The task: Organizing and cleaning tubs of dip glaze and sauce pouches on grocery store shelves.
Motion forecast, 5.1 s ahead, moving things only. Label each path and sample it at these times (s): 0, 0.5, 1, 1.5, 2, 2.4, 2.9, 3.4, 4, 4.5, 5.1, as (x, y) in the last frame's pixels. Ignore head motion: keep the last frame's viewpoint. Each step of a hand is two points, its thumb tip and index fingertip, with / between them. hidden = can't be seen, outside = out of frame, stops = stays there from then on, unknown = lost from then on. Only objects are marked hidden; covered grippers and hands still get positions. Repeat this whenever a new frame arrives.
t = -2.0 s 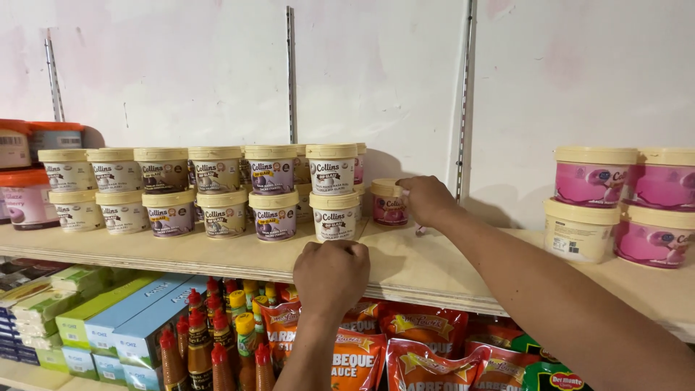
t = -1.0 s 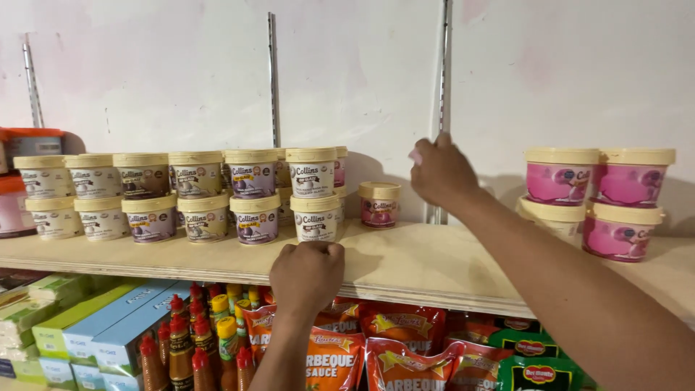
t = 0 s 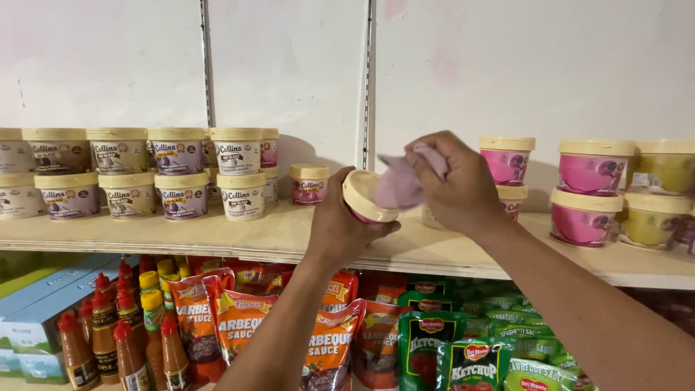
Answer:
lilac cleaning cloth: (406, 180) (357, 233) (398, 148) (384, 216) (358, 225) (337, 234) (340, 230) stops
pink dip glaze tub: (369, 200) (333, 174) (392, 212) (334, 199) (300, 139) (315, 136) (317, 146) stops
left hand: (394, 221)/(356, 170) (362, 199)/(321, 155) (420, 244)/(405, 192) (352, 194)/(331, 171) (310, 133)/(277, 132) (326, 129)/(298, 111) (323, 140)/(302, 126) (328, 147)/(292, 121) (328, 156)/(292, 132) (328, 158)/(295, 140) (330, 179)/(291, 147)
right hand: (402, 167)/(400, 161) (380, 246)/(352, 216) (430, 145)/(411, 126) (387, 227)/(376, 215) (350, 223)/(353, 220) (327, 237)/(337, 235) (325, 233)/(337, 233) stops

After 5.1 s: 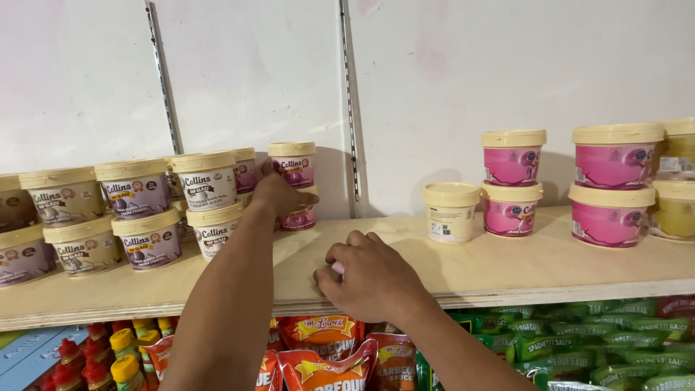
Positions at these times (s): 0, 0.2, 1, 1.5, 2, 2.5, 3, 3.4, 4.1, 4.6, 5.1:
lilac cleaning cloth: (338, 267) (340, 268) hidden hidden (470, 206) (435, 250) (459, 201) (457, 211) (451, 285) (375, 273) (313, 274)
pink dip glaze tub: (513, 157) (513, 157) (511, 158) (527, 138) (400, 213) (372, 223) (458, 253) (407, 232) (396, 190) (292, 246) (278, 232)
left hand: (317, 202)/(269, 170) (318, 204)/(292, 190) (430, 227)/(374, 172) (476, 211)/(420, 166) (424, 249)/(370, 195) (408, 259)/(358, 205) (472, 311)/(441, 229) (449, 237)/(434, 206) (432, 207)/(380, 164) (308, 258)/(292, 235) (267, 266)/(268, 244)
right hand: (323, 278)/(336, 271) (323, 278)/(338, 270) (501, 164)/(546, 133) (503, 173)/(560, 138) (468, 179)/(451, 157) (474, 202)/(439, 204) (476, 183)/(455, 167) (481, 198)/(463, 158) (450, 258)/(424, 235) (356, 279)/(370, 273) (307, 275)/(308, 234)

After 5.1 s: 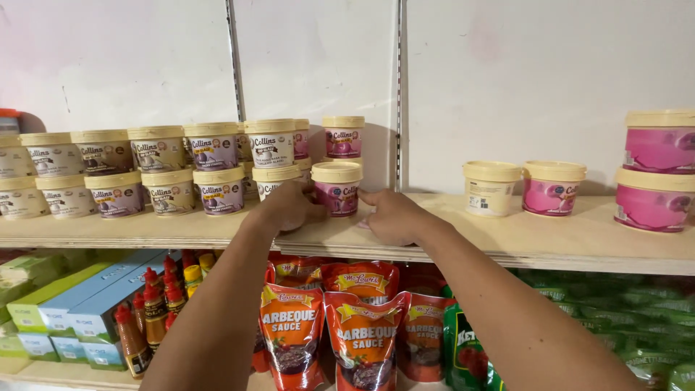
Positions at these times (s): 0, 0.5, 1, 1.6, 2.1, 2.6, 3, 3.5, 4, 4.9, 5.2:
lilac cleaning cloth: (364, 225) (364, 222) (364, 223) (365, 223) (364, 222) (364, 222) (366, 222) (370, 213) (438, 202) (628, 172) (543, 185)
pink dip glaze tub: (553, 188) (553, 188) (553, 188) (553, 188) (553, 188) (553, 188) (553, 188) (553, 188) (538, 191) (525, 193) (510, 214)
left hand: (326, 214)/(326, 198) (331, 208)/(326, 204) (332, 211)/(320, 204) (330, 211)/(324, 197) (332, 215)/(328, 194) (331, 212)/(323, 193) (333, 213)/(324, 195) (334, 210)/(321, 196) (419, 193)/(409, 199) (606, 237)/(542, 167) (580, 243)/(550, 201)
right hand: (360, 223)/(361, 192) (366, 221)/(357, 187) (362, 222)/(357, 189) (362, 223)/(356, 189) (363, 218)/(358, 189) (362, 221)/(356, 192) (362, 222)/(357, 191) (370, 216)/(364, 196) (544, 171)/(552, 155) (661, 131)/(653, 118) (560, 150)/(539, 141)

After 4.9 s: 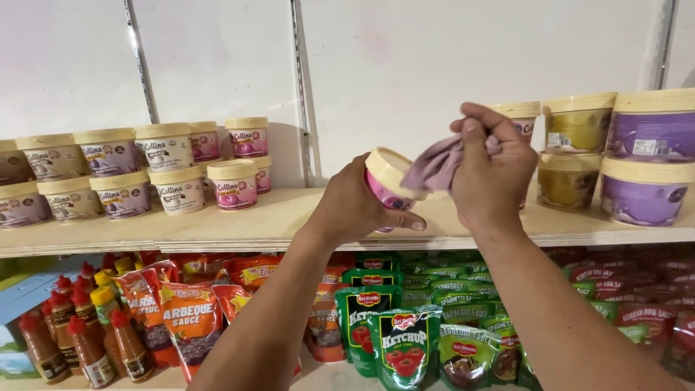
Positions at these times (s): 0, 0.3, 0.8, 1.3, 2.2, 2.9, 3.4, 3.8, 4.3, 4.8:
lilac cleaning cloth: (440, 163) (368, 179) (379, 170) (388, 132) (253, 224) (254, 220) (255, 219) (256, 218) (361, 135) (391, 178)
pink dip glaze tub: (393, 185) (383, 206) (373, 173) (360, 171) (221, 136) (230, 139) stops
left hand: (419, 224)/(378, 162) (406, 231)/(387, 193) (394, 200)/(365, 152) (367, 169)/(372, 156) (224, 134)/(211, 135) (228, 145)/(213, 142) (235, 157)/(221, 151) (241, 163)/(219, 152) (272, 158)/(237, 123) (389, 193)/(352, 166)
right hand: (458, 125)/(453, 113) (374, 146)/(363, 137) (380, 181)/(377, 157) (398, 147)/(383, 138) (269, 225)/(267, 225) (263, 224)/(260, 220) (266, 221)/(263, 216) (267, 221)/(265, 215) (359, 148)/(370, 114) (382, 181)/(378, 173)

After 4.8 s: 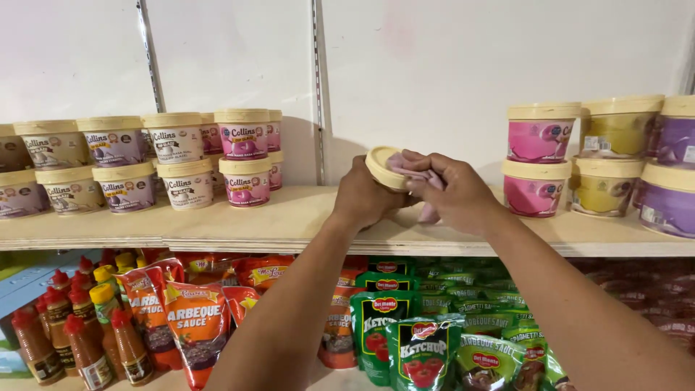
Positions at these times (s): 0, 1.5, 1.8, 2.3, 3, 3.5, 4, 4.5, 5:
lilac cleaning cloth: (418, 180) (557, 167) (562, 203) hidden hidden (553, 186) (435, 243) (371, 146) (395, 128)
cream dip glaze tub: (389, 174) (473, 186) (482, 186) (483, 183) (475, 185) stops
pink dip glaze tub: (542, 133) (542, 133) (542, 131) (561, 122) (603, 128) (616, 103) (419, 182) (407, 190) (407, 190)
pink dip glaze tub: (534, 188) (534, 188) (534, 188) (534, 188) (544, 192) (517, 160) (362, 174) (371, 172) (379, 170)
left hand: (415, 196)/(374, 166) (503, 197)/(471, 188) (510, 196)/(446, 176) (502, 209)/(458, 171) (539, 186)/(536, 156) (548, 171)/(505, 142) (385, 158)/(335, 159) (400, 209)/(362, 140) (395, 214)/(351, 124)
right hand: (409, 184)/(404, 174) (551, 110)/(572, 91) (515, 162)/(593, 95) (530, 157)/(629, 82) (558, 151)/(670, 103) (555, 134)/(678, 89) (414, 200)/(442, 150) (366, 165)/(374, 126) (399, 140)/(387, 112)

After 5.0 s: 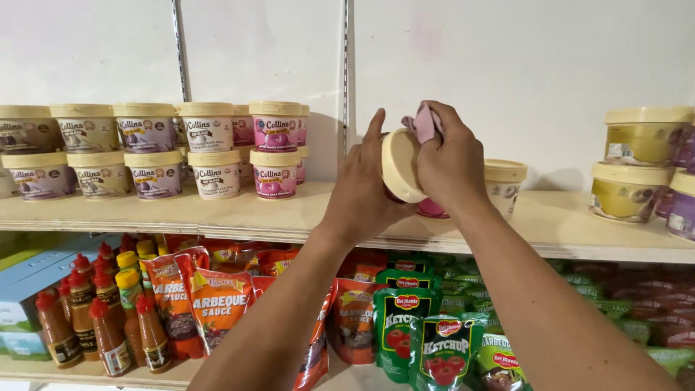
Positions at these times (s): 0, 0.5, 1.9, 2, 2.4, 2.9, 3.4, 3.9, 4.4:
lilac cleaning cloth: (424, 123) (358, 151) (397, 132) (406, 136) (385, 190) (357, 193) (350, 182) hidden hidden
pink dip glaze tub: (402, 166) hidden (391, 177) (391, 179) (356, 188) (330, 172) (316, 166) stops
left hand: (419, 210)/(382, 116) (396, 161)/(371, 116) (416, 187)/(384, 135) (418, 185)/(389, 143) (365, 193)/(343, 170) (300, 200)/(250, 158) (290, 196)/(250, 178) (291, 197)/(251, 180) (291, 195)/(255, 184)
right hand: (428, 135)/(417, 107) (379, 146)/(372, 116) (419, 143)/(391, 123) (424, 142)/(401, 121) (373, 191)/(373, 151) (338, 173)/(338, 154) (329, 160)/(331, 152) (332, 160)/(333, 160) (322, 158)/(331, 148)

